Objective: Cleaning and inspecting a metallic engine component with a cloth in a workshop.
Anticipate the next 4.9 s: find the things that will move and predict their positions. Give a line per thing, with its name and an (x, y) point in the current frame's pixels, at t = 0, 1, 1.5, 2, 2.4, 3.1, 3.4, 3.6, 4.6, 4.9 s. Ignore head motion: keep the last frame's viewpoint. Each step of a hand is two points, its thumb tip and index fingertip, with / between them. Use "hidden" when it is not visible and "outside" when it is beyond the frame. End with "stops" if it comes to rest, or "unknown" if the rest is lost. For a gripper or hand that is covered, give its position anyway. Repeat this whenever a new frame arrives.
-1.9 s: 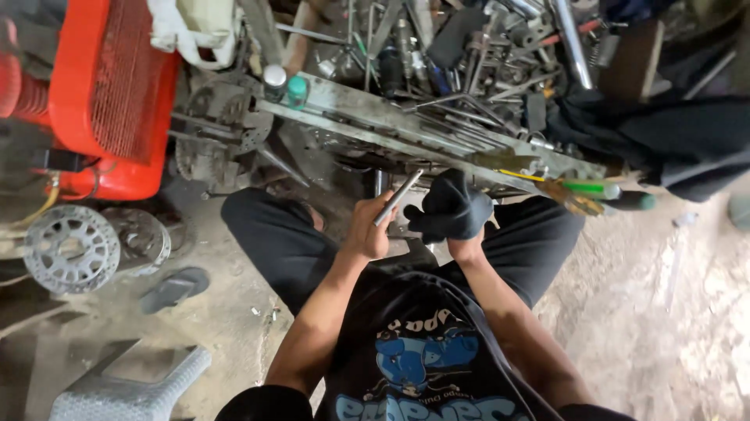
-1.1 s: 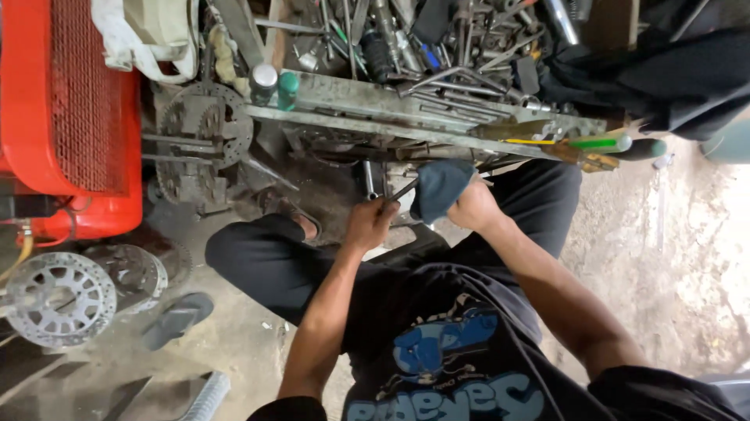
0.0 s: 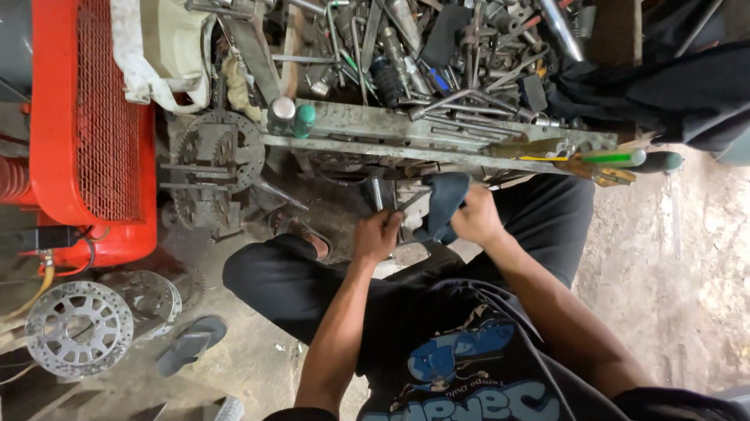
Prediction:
metal T-handle socket wrench: (411, 200) (410, 198) (405, 202) (411, 209) (413, 213) (383, 198) (402, 209) (401, 217) stops
dark blue-grey cloth: (443, 205) (434, 192) (428, 202) (443, 213) (450, 208) (465, 216) (436, 229) (428, 234) (429, 222) (425, 212)
left hand: (401, 214)/(397, 221) (402, 210)/(396, 216) (398, 211)/(391, 215) (400, 219)/(393, 222) (402, 222)/(395, 222) (379, 210)/(376, 226) (393, 219)/(389, 227) (394, 223)/(392, 224) (391, 221)/(389, 230) (390, 223)/(385, 235)
right hand: (443, 200)/(442, 199) (433, 190)/(430, 200) (436, 190)/(433, 194) (448, 194)/(445, 202) (454, 211)/(446, 199) (466, 206)/(458, 206) (437, 204)/(428, 213) (423, 201)/(414, 213) (428, 206)/(423, 224) (426, 210)/(434, 207)

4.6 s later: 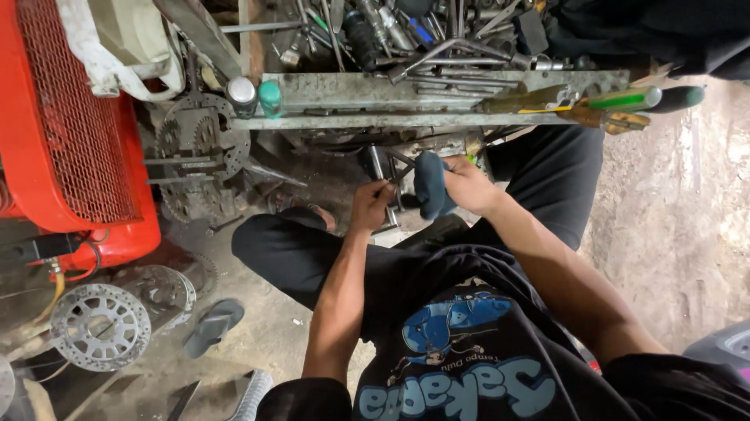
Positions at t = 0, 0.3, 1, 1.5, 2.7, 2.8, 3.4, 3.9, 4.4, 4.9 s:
metal T-handle socket wrench: (402, 173) (400, 178) (388, 169) (388, 170) (413, 186) (414, 187) (417, 194) (416, 204) (410, 199) (393, 176)
dark blue-grey cloth: (431, 185) (424, 177) (427, 192) (421, 185) (436, 193) (435, 188) (427, 191) (437, 178) (443, 178) (461, 168)
left hand: (393, 186)/(391, 196) (391, 189)/(388, 202) (380, 189)/(387, 205) (376, 189)/(388, 208) (399, 193)/(392, 196) (400, 193)/(391, 200) (411, 206)/(401, 214) (412, 214)/(404, 222) (403, 203)/(399, 205) (382, 190)/(380, 207)
right hand: (428, 168)/(425, 188) (425, 174)/(434, 170) (436, 185)/(435, 175) (427, 184)/(419, 176) (438, 167)/(436, 178) (436, 169)/(430, 183) (438, 166)/(418, 174) (441, 170)/(431, 172) (443, 165)/(437, 168) (463, 161)/(461, 155)

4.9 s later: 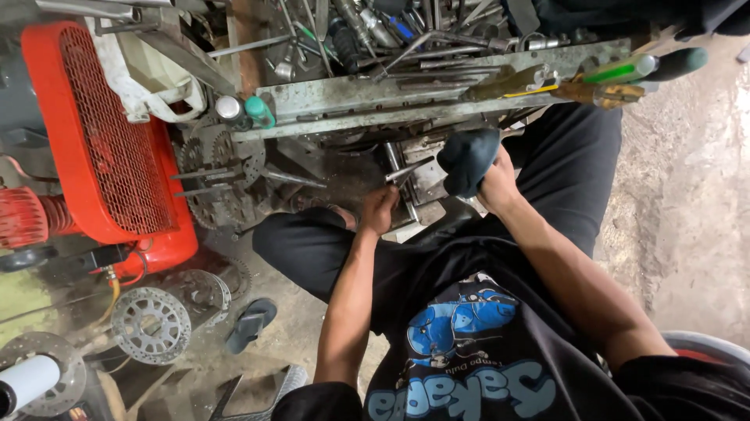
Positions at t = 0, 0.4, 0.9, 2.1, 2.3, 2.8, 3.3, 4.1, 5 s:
metal T-handle socket wrench: (404, 174) (414, 178) (415, 193) (414, 182) (416, 181) (415, 178) (413, 178) (410, 179) (406, 183)
dark blue-grey cloth: (468, 160) (467, 162) (435, 186) (434, 193) (432, 206) (437, 175) (433, 177) (437, 164) (425, 193)
left hand: (394, 188)/(394, 206) (403, 191)/(395, 212) (410, 200)/(407, 211) (404, 191)/(406, 188) (406, 192)/(407, 194) (404, 189)/(402, 194) (406, 190)/(403, 196) (406, 190)/(401, 193) (404, 192)/(400, 185)
right hand: (468, 154)/(466, 148) (482, 146)/(469, 146) (444, 188)/(446, 181) (435, 180)/(428, 190) (437, 175)/(423, 187) (438, 180)/(442, 177) (436, 178)/(448, 179) (435, 179)/(449, 172) (431, 175)/(420, 182)

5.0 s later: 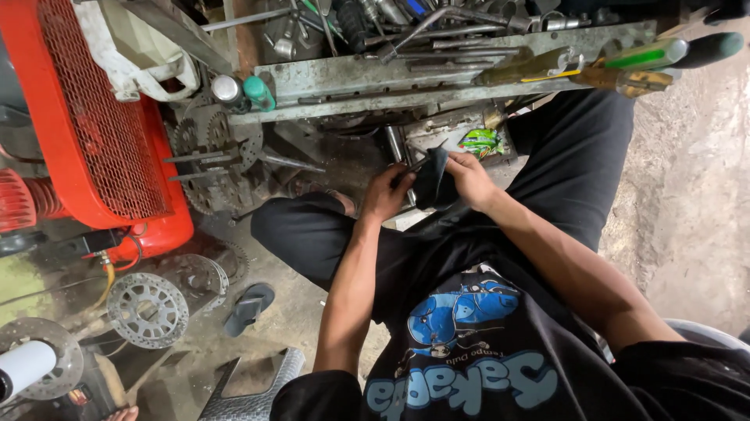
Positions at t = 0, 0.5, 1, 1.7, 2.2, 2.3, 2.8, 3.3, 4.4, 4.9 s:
metal T-handle socket wrench: (414, 167) (413, 154) (425, 175) (439, 185) (435, 178) (426, 169) (406, 152) (398, 157) (401, 154) (398, 170)
dark blue-grey cloth: (434, 178) (435, 180) (442, 175) (442, 156) (450, 160) (451, 165) (443, 170) (437, 170) (429, 139) (426, 163)
left hand: (412, 176)/(408, 169) (405, 170)/(405, 169) (419, 182)/(414, 180) (430, 194)/(426, 190) (424, 187)/(422, 190) (416, 178)/(415, 184) (403, 165)/(403, 182) (399, 168)/(401, 182) (393, 176)/(384, 189) (396, 185)/(386, 196)
right hand: (441, 159)/(429, 166) (446, 159)/(431, 164) (446, 164)/(443, 169) (456, 144)/(444, 142) (457, 145)/(447, 142) (456, 143)/(446, 142) (447, 151)/(437, 159) (430, 147)/(421, 164) (428, 134)/(416, 133) (423, 149)/(422, 155)

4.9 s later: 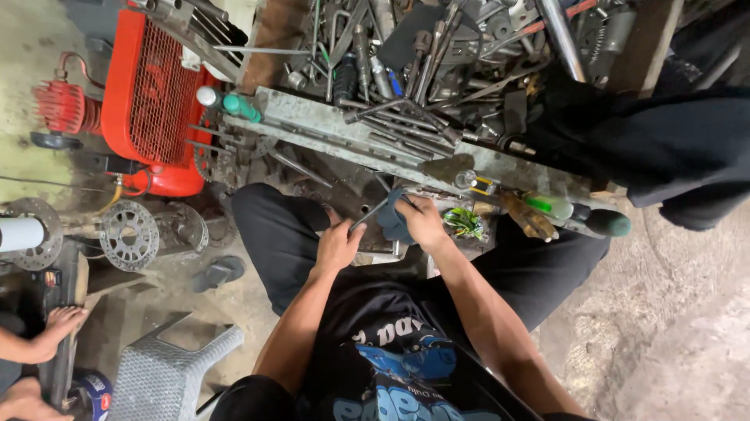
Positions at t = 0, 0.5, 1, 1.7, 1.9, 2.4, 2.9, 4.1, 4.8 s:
metal T-handle socket wrench: (371, 212) (373, 212) (372, 208) (373, 203) (367, 198) (356, 192) (367, 200) (382, 223) (380, 223)
dark blue-grey cloth: (395, 216) (391, 223) (402, 196) (398, 192) (400, 195) (396, 196) (393, 195) (404, 210) (393, 211)
left hand: (363, 225)/(352, 230) (364, 225)/(363, 217) (366, 224)/(357, 228) (364, 217)/(354, 225) (359, 213)/(351, 224) (349, 208)/(345, 221) (357, 214)/(352, 229) (369, 232)/(356, 236) (366, 232)/(356, 247)
right hand: (396, 203)/(395, 208) (401, 203)/(388, 208) (393, 201)/(405, 199) (391, 203)/(398, 197) (391, 204)/(400, 198) (392, 200)/(392, 191) (393, 196)/(394, 201) (399, 195)/(396, 191) (401, 191)/(391, 193)

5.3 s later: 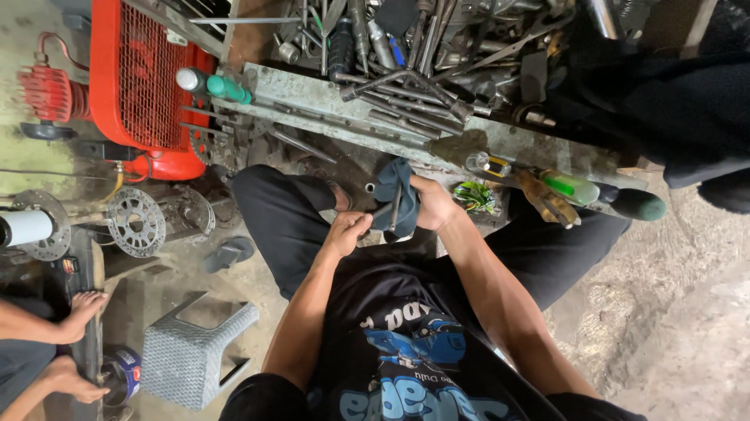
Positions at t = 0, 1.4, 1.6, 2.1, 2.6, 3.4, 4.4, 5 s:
metal T-handle socket wrench: (388, 209) (377, 190) (382, 194) (391, 203) (367, 180) (379, 186) (390, 211) (395, 209)
dark blue-grey cloth: (396, 198) (407, 187) (404, 185) (400, 181) (405, 188) (408, 186) (403, 191) (397, 182)
left hand: (370, 215)/(362, 232) (363, 198)/(355, 210) (365, 200)/(360, 208) (373, 206)/(365, 216) (359, 193)/(351, 203) (368, 206)/(369, 201) (387, 227)/(380, 221) (381, 220)/(380, 213)
right hand: (405, 171)/(386, 176) (401, 182)/(396, 173) (402, 179)/(395, 171) (405, 173)/(397, 171) (402, 180)/(397, 178) (407, 166)/(404, 168) (409, 173)/(403, 176) (403, 179)/(398, 180)

